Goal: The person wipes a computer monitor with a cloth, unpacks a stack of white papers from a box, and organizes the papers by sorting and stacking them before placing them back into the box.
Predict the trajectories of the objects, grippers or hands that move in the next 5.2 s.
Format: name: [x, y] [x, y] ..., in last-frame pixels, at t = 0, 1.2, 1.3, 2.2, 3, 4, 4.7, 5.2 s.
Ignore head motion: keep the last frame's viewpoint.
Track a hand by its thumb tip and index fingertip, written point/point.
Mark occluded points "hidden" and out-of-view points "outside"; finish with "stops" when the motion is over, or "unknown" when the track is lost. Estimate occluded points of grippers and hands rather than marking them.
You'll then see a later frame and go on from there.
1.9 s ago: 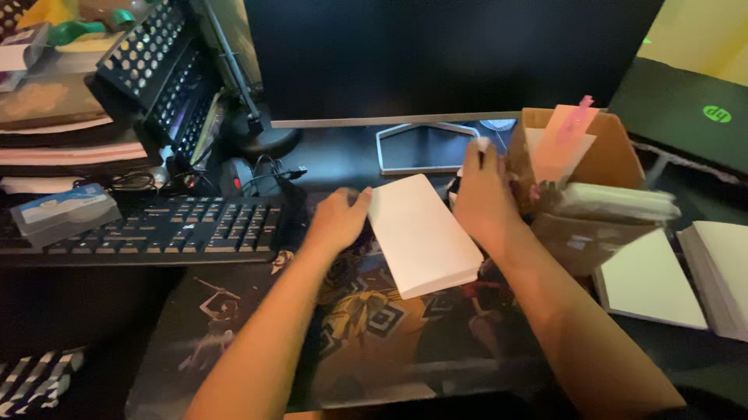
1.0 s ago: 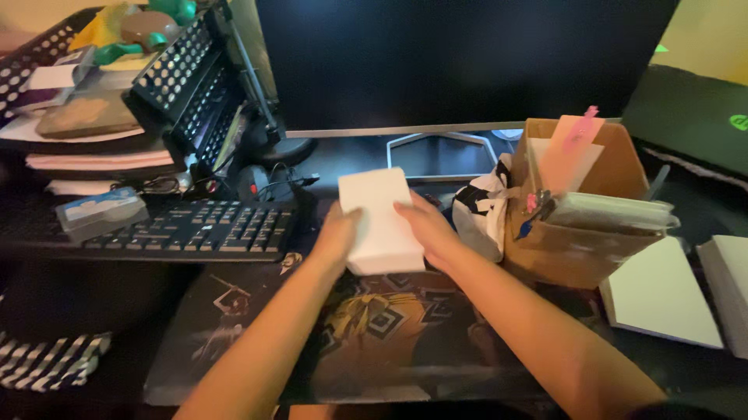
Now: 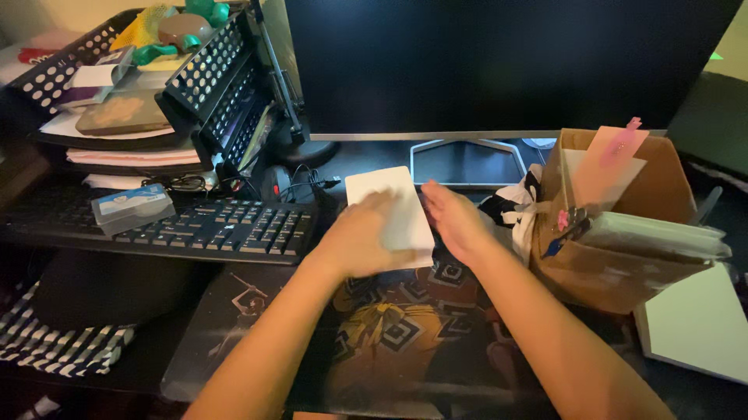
thin stack of white paper: [390, 215] [409, 191] [412, 177] [413, 150] [428, 64] [418, 92] [428, 130] [437, 125]
left hand: [412, 259]/[392, 198] [403, 215]/[404, 191] [401, 195]/[405, 169] [390, 166]/[405, 133] [368, 153]/[365, 160] [381, 173]/[390, 175] [388, 174]/[389, 181] [386, 182]/[388, 189]
right hand: [431, 184]/[415, 186] [438, 195]/[430, 186] [429, 201]/[430, 169] [402, 172]/[415, 156] [433, 114]/[438, 96] [446, 116]/[447, 101] [446, 136]/[436, 130] [448, 132]/[443, 124]

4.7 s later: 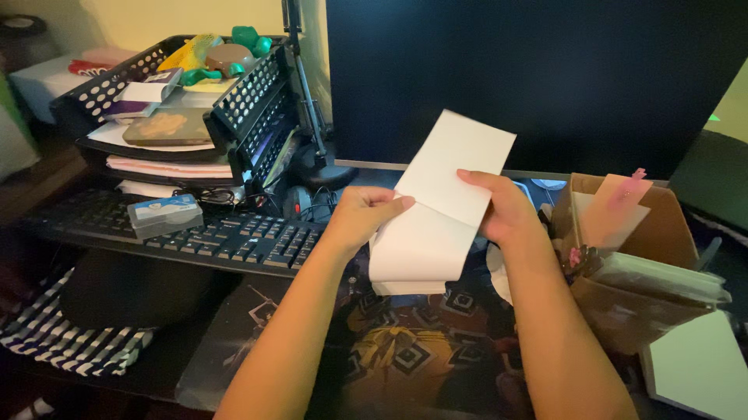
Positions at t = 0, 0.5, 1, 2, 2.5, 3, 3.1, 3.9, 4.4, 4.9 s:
thin stack of white paper: [457, 168] [462, 165] [469, 159] [493, 144] [549, 130] [520, 141] [491, 168] [470, 222] stops
left hand: [408, 202]/[408, 209] [406, 209]/[406, 216] [405, 206]/[408, 210] [408, 262]/[411, 241] [401, 265]/[399, 247] [392, 221]/[368, 198] [385, 232]/[363, 225] [368, 222]/[356, 226] [390, 229]/[390, 248] [409, 226]/[408, 233]
right hand: [464, 172]/[453, 165] [466, 168]/[460, 160] [469, 163]/[466, 153] [489, 152]/[491, 139] [533, 139]/[547, 125] [512, 144]/[515, 130] [490, 167]/[487, 157] [472, 220]/[464, 211] [470, 221]/[464, 212] [476, 222]/[468, 210]

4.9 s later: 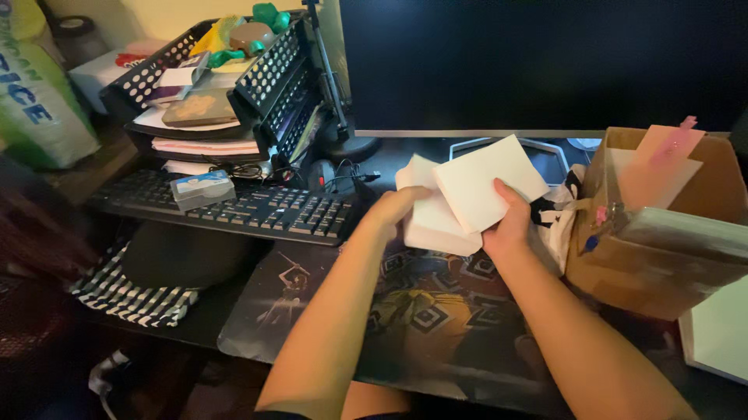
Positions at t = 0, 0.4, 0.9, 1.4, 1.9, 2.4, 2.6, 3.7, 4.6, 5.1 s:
thin stack of white paper: [490, 183] [490, 180] [472, 184] [459, 211] [466, 220] [471, 219] [470, 218] stops
stack of white folded paper: [436, 211] [402, 219] [294, 308] [263, 301] [295, 285] stops
left hand: [430, 189]/[431, 198] [391, 216]/[393, 196] [283, 292]/[315, 272] [254, 285]/[276, 267] [376, 205]/[383, 196] [384, 208]/[396, 200] [389, 203]/[388, 205] [482, 197]/[488, 191] [384, 169]/[391, 161] [345, 157]/[351, 148]
right hand: [499, 182]/[492, 172] [500, 179]/[488, 169] [482, 180]/[472, 173] [461, 205]/[459, 201] [464, 218]/[479, 196] [469, 217]/[492, 193] [469, 217]/[492, 193] [492, 184]/[457, 185] [486, 156]/[482, 168] [530, 147]/[534, 160]

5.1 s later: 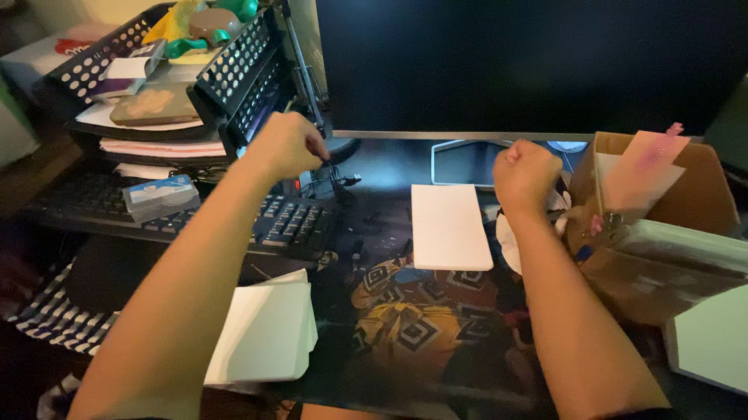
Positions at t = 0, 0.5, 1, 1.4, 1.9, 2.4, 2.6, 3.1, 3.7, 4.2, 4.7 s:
bunch of small black ties: hidden hidden [427, 203] [435, 195] [454, 192] [446, 198] [447, 196] [458, 191] [457, 193] [443, 199] [468, 197]
left hand: [316, 162]/[323, 152] [398, 146]/[402, 138] [422, 194]/[434, 184] [408, 158]/[412, 154] [379, 222]/[379, 226] [452, 185]/[458, 177] [455, 183]/[462, 174] [391, 211]/[400, 204] [400, 208]/[399, 206] [449, 187]/[450, 182] [502, 114]/[503, 114]
right hand: [510, 154]/[513, 167] [456, 131]/[423, 143] [439, 182]/[420, 179] [447, 179]/[423, 175] [466, 178]/[438, 170] [451, 175]/[444, 169] [454, 179]/[447, 172] [470, 174]/[443, 164] [469, 177]/[442, 166] [456, 180]/[443, 180] [472, 181]/[465, 185]

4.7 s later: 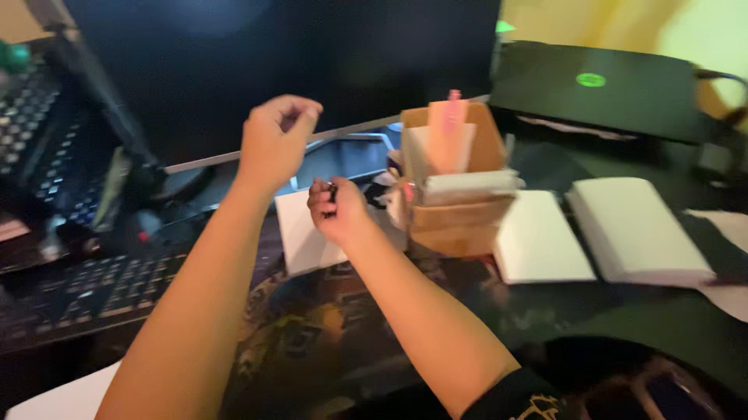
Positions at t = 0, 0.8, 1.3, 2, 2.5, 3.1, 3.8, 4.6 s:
thick stack of curled white sheets: [637, 230] [637, 230] [637, 230] [637, 230] [637, 230] [637, 230] [640, 232] [676, 226]
left hand: [312, 112]/[316, 111] [737, 140]/[740, 119] outside [739, 321]/outside [718, 283]/[736, 216] [745, 142]/[712, 108] [640, 198]/[603, 207] [645, 184]/[641, 194]
right hand: [328, 177]/[322, 183] outside outside outside outside [670, 157]/[684, 154] [643, 208]/[680, 229] [700, 208]/[676, 208]

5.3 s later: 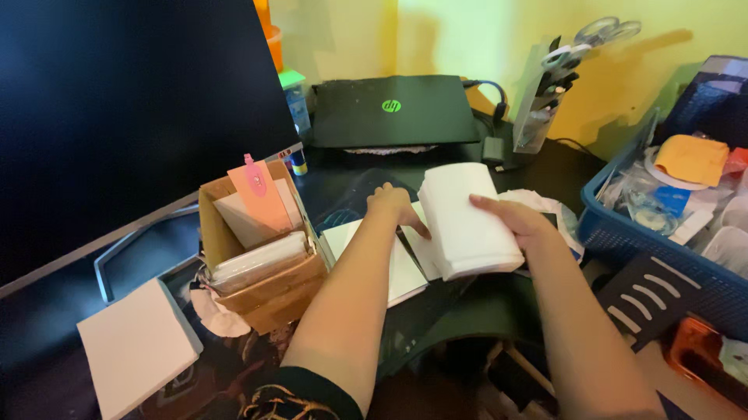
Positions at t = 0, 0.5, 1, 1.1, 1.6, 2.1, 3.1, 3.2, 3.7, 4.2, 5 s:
thick stack of curled white sheets: [467, 220] [466, 223] [450, 194] [448, 192] [448, 201] [448, 201] [443, 203] [443, 200] [284, 67] [241, 188] [249, 223]
left hand: [426, 242]/[400, 212] [423, 237]/[405, 217] [405, 156]/[423, 159] [407, 153]/[420, 173] [438, 183]/[412, 166] [455, 198]/[409, 142] [433, 207]/[411, 176] [433, 200]/[409, 172] [269, 37]/[229, 11] [233, 195]/[208, 166] [244, 250]/[243, 217]
right hand: [472, 199]/[465, 213] [472, 199]/[466, 211] [457, 194]/[463, 170] [453, 197]/[460, 170] [464, 185]/[481, 156] [481, 156]/[494, 144] [452, 220]/[452, 190] [452, 214]/[454, 188] [307, 74]/[309, 33] [261, 208]/[255, 165] [275, 240]/[244, 210]

